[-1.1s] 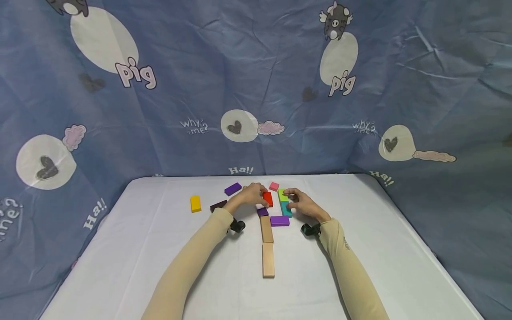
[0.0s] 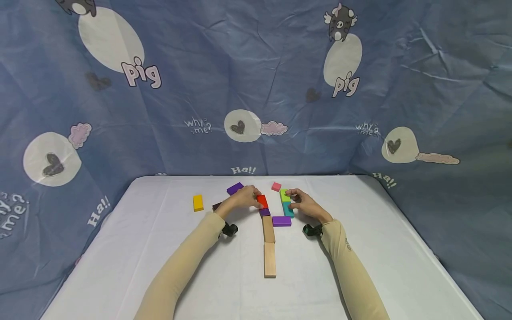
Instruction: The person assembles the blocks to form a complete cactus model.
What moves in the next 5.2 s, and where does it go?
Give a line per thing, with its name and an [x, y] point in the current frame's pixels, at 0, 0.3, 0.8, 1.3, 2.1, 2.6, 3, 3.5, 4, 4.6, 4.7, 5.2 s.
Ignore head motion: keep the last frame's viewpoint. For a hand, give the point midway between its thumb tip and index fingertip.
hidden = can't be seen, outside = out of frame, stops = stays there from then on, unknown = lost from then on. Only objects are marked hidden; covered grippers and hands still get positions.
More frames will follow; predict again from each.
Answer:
left hand: [256, 200] [258, 200] [258, 200] [259, 200] [259, 200] [261, 231] [265, 270] [268, 271] [267, 270] [260, 230] [259, 226] [263, 224]

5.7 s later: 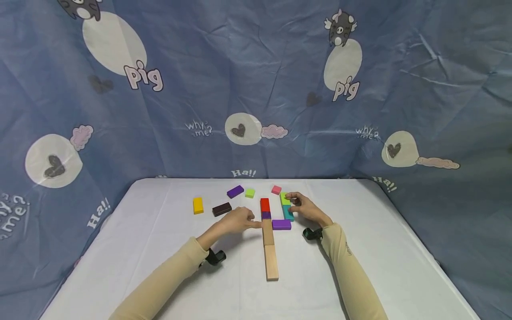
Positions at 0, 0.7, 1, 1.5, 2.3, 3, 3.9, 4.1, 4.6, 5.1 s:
dark purple rectangular block: [235, 191] [235, 191] [235, 191] [236, 193] [243, 185] [264, 186] [264, 190] stops
left hand: [253, 225] [233, 187] [232, 188] [232, 194] [239, 184] [259, 186] [260, 189] stops

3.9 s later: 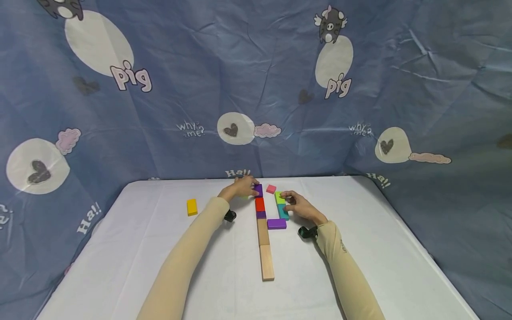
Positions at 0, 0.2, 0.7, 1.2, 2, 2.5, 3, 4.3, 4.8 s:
small pink block: [271, 188] [271, 188] [271, 188] [271, 188] [272, 189] [273, 189] [266, 183] [259, 182] [258, 183]
left hand: [254, 189] [254, 189] [254, 191] [254, 190] [265, 194] [265, 192] [260, 186] [253, 188] [253, 188]

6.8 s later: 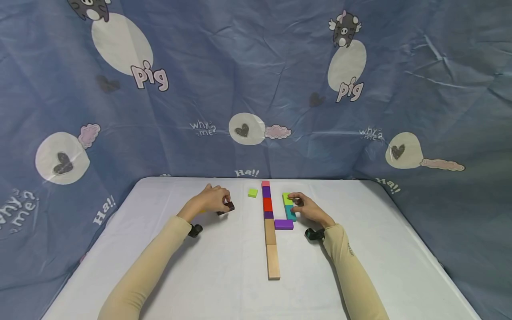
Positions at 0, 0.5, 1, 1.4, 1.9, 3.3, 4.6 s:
dark brown block: [226, 208] [227, 207] [235, 207] [244, 210] [251, 210] [257, 209] [255, 209]
left hand: [224, 207] [223, 208] [232, 208] [241, 210] [247, 210] [254, 209] [195, 202]

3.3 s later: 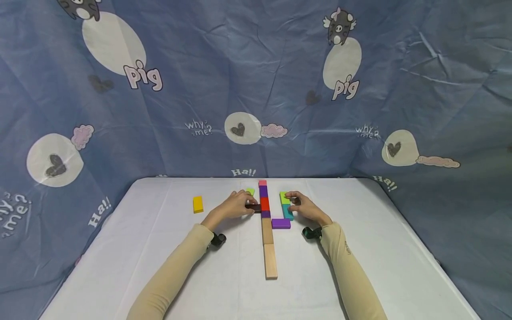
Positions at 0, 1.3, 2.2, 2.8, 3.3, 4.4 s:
yellow block: [198, 204] [198, 204] [208, 203] [230, 200] [239, 198] [244, 198]
left hand: [251, 209] [192, 202] [203, 202] [224, 199] [233, 197] [238, 197]

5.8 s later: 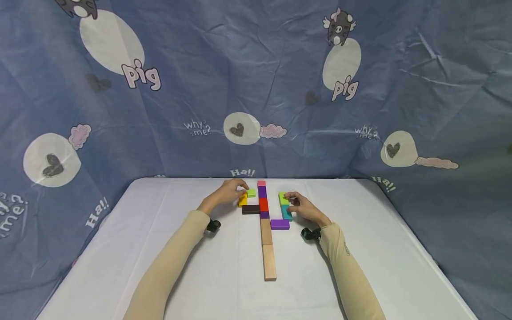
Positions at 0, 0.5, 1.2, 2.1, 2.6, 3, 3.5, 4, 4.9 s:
left hand: [242, 190] [248, 191] [248, 188] [247, 186] [241, 186] [240, 187] [240, 187] [236, 187] [242, 210]

